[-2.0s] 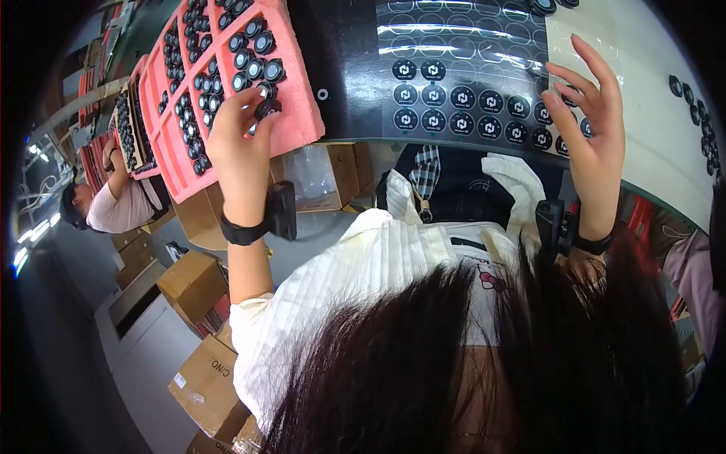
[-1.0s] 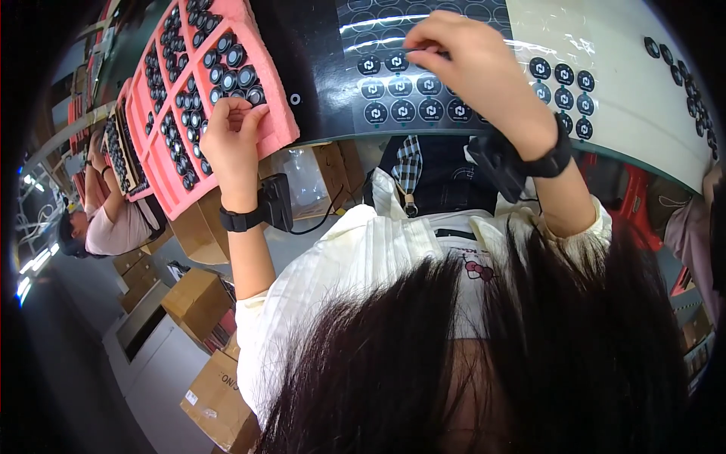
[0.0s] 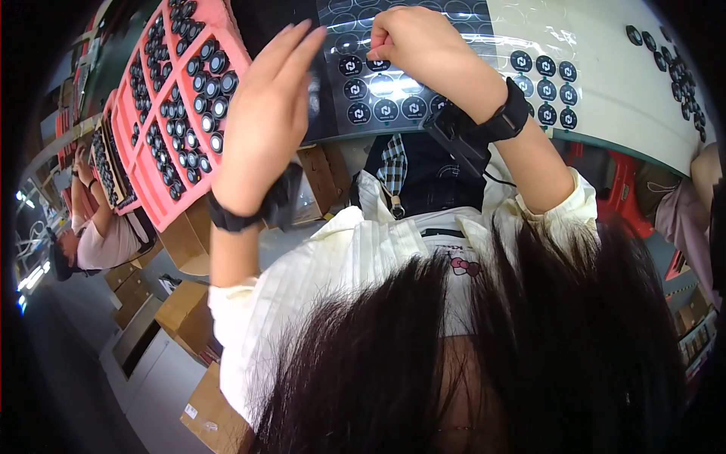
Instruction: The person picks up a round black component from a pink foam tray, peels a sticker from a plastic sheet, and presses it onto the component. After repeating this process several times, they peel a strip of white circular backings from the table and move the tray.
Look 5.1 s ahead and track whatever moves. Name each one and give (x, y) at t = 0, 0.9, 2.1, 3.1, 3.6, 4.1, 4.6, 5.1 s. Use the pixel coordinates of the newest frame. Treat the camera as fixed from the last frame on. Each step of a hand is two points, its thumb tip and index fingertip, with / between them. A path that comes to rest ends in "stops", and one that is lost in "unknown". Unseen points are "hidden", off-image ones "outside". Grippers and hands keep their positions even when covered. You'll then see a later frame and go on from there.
round black component: hidden outside (538, 0) outside outside outside outside outside
round black component: hidden outside outside outside outside outside (556, 1) outside
round black logo sticker: (378, 60) outside (599, 12) outside hidden hidden hidden hidden
round black logo sticker: hidden hidden hidden hidden (644, 48) (604, 51) (593, 22) (602, 8)
left hand: (298, 83)/(298, 33) (306, 78)/(339, 38) (517, 14)/outside (511, 12)/outside outside outside (558, 33)/outside (539, 28)/outside
right hand: (379, 51)/(386, 48) (358, 53)/outside unknown

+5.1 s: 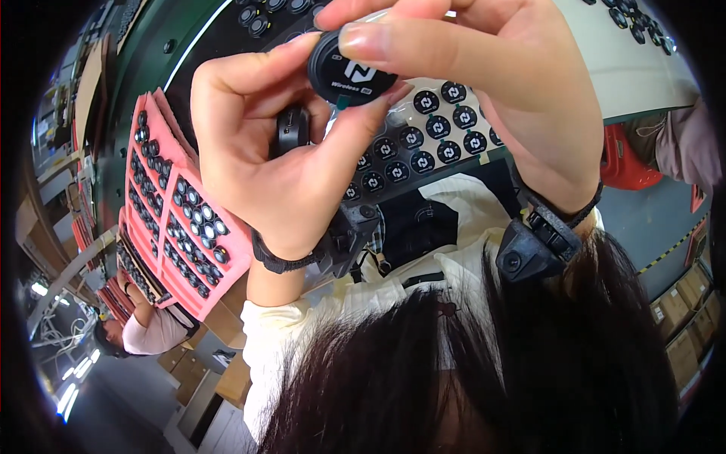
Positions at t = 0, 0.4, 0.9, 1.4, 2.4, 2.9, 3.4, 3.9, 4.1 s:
round black component: (292, 131) (296, 129) (270, 149) (240, 202) (225, 234) (222, 237) stops
round black component: (349, 68) (349, 62) (296, 80) (344, 201) (245, 242) (226, 251) (235, 244) (229, 246) (229, 245)
round black logo sticker: (356, 70) (348, 63) (293, 83) (350, 196) (248, 238) (229, 247) hidden hidden hidden
left hand: (379, 93)/(300, 46) (374, 80)/(278, 46) (320, 74)/(235, 62) (341, 212)/(301, 193) (227, 242)/(214, 240) (233, 253)/(222, 238) (239, 250)/(236, 248) (235, 245)/(231, 245) (252, 205)/(245, 201)
right hand: (374, 24)/(379, 39) (441, 45)/(420, 6) (472, 88)/(476, 30) (366, 153)/(383, 34) (433, 126)/(421, 67) (437, 126)/(421, 71) unknown

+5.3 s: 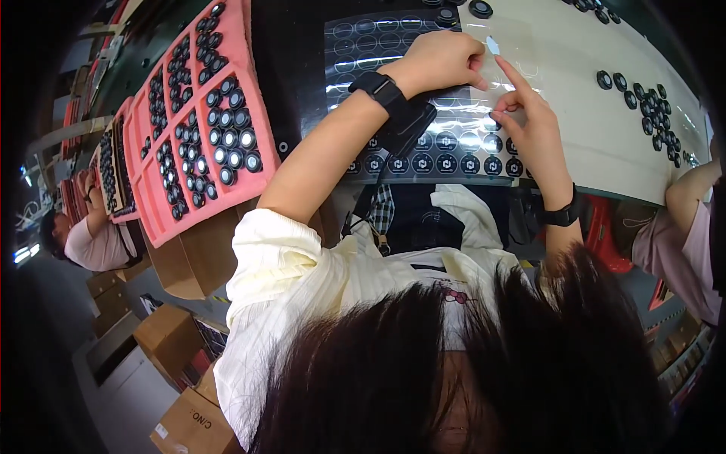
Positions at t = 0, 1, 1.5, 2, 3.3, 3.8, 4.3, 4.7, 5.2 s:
round black component: (481, 9) (479, 34) (499, 57) (509, 54) hidden hidden (454, 74) (434, 73) (429, 75)
round black component: hidden hidden hidden hidden (470, 10) (511, 66) (491, 80) stops
round black logo sticker: (492, 45) (568, 89) (515, 63) (518, 57) hidden hidden hidden hidden hidden
round black logo sticker: hidden hidden hidden hidden (571, 101) (582, 94) (545, 86) (522, 85) (500, 80)
left hand: (485, 89)/(466, 68) (483, 48)/(483, 23) (496, 73)/(489, 19) (513, 80)/(500, 23) (477, 12)/(472, 0) (515, 79)/(517, 56) (486, 107)/(494, 42) (467, 100)/(478, 34) (471, 102)/(477, 33)
right hand: (501, 115)/(496, 60) (580, 110)/(625, 54) (556, 65)/(551, 4) (539, 71)/(596, 10) (574, 112)/(582, 109) (591, 124)/(592, 121) (555, 71)/(541, 82) (531, 66)/(527, 78) (537, 94)/(532, 83)

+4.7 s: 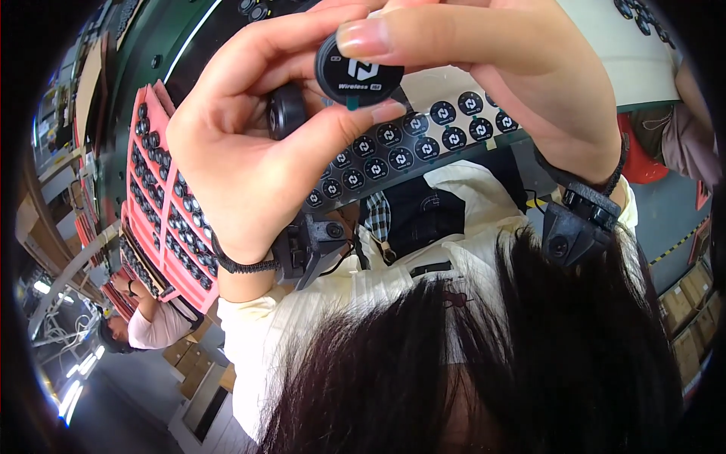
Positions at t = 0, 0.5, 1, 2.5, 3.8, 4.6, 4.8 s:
round black component: (286, 111) (277, 123) (240, 263) hidden (232, 240) stops
round black component: (357, 68) (336, 83) (243, 249) (228, 298) (199, 253) stops
round black component: hidden hidden hidden hidden hidden (180, 153) (197, 164)
round black logo sticker: (363, 69) (343, 76) (270, 206) (242, 273) hidden hidden hidden
left hand: (348, 107)/(311, 23) (351, 110)/(304, 27) (279, 214)/(246, 178) (251, 275)/(234, 258) (247, 233)/(236, 229) (242, 225)/(217, 203) (239, 224)/(215, 199)
right hand: (354, 34)/(369, 51) (359, 88)/(363, 62) (366, 277)/(360, 229) (241, 240)/(217, 219) (212, 179)/(192, 181) (187, 164)/(182, 150) (203, 172)/(199, 158)

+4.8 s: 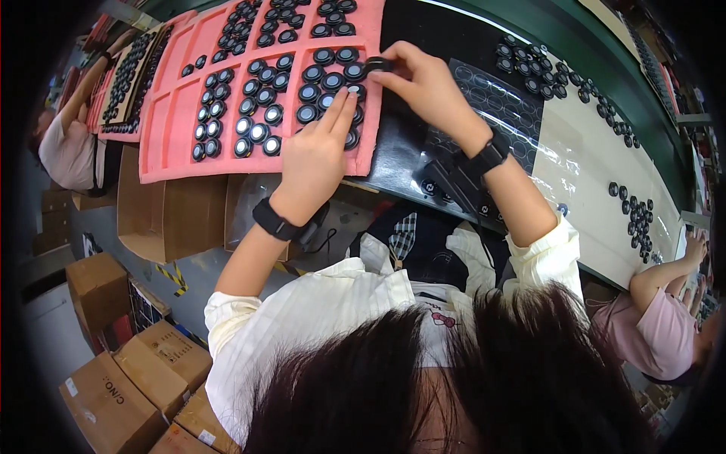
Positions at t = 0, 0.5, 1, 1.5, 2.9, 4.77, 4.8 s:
round black component: (378, 66) (392, 81) (280, 68) (202, 56) hidden hidden hidden
left hand: (329, 138)/(350, 99) (342, 127)/(361, 92) (264, 67)/(266, 48) (198, 52)/(195, 53) (283, 34)/(271, 28) (535, 102)/(542, 89) (547, 105)/(549, 93)
right hand: (377, 75)/(381, 65) (391, 90)/(385, 75) (349, 123)/(340, 72) (572, 214)/(580, 183) (535, 213)/(531, 185) (599, 201)/(604, 195) (603, 197)/(608, 184)

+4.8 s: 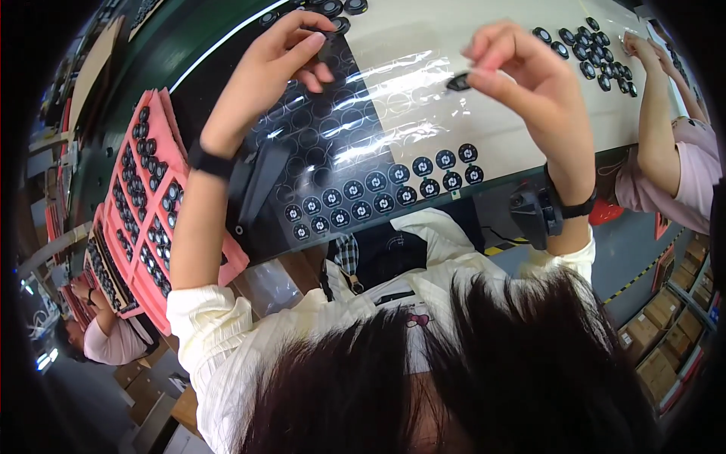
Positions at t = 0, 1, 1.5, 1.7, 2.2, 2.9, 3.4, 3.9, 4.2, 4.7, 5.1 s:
clear plastic sticker sheet: (363, 134) (363, 134) (363, 134) (363, 134) (363, 134) (363, 134) (363, 148) (417, 213) (342, 157) (351, 129) (361, 136)
round black component: (329, 34) (273, 153) (264, 148) (289, 220) (148, 198) hidden hidden hidden hidden hidden hidden
round black logo sticker: (459, 82) (275, 154) (265, 150) hidden hidden hidden hidden hidden hidden hidden hidden
left hand: (325, 53)/(325, 31) (277, 163)/(231, 105) (285, 170)/(234, 110) (264, 210)/(256, 166) (146, 200)/(144, 191) (224, 236)/(208, 213) (310, 235)/(274, 209) (312, 213)/(315, 208) (324, 214)/(324, 210) (332, 200)/(320, 212) (336, 197)/(318, 211)
right hand: (471, 93)/(469, 65) (258, 153)/(273, 153) (255, 151)/(263, 133) (295, 171)/(293, 74) (466, 117)/(488, 55) (516, 131)/(513, 95) (456, 149)/(439, 140) (493, 173)/(483, 172) (482, 157)/(474, 152) (462, 141)/(469, 132) (456, 133)/(472, 127)

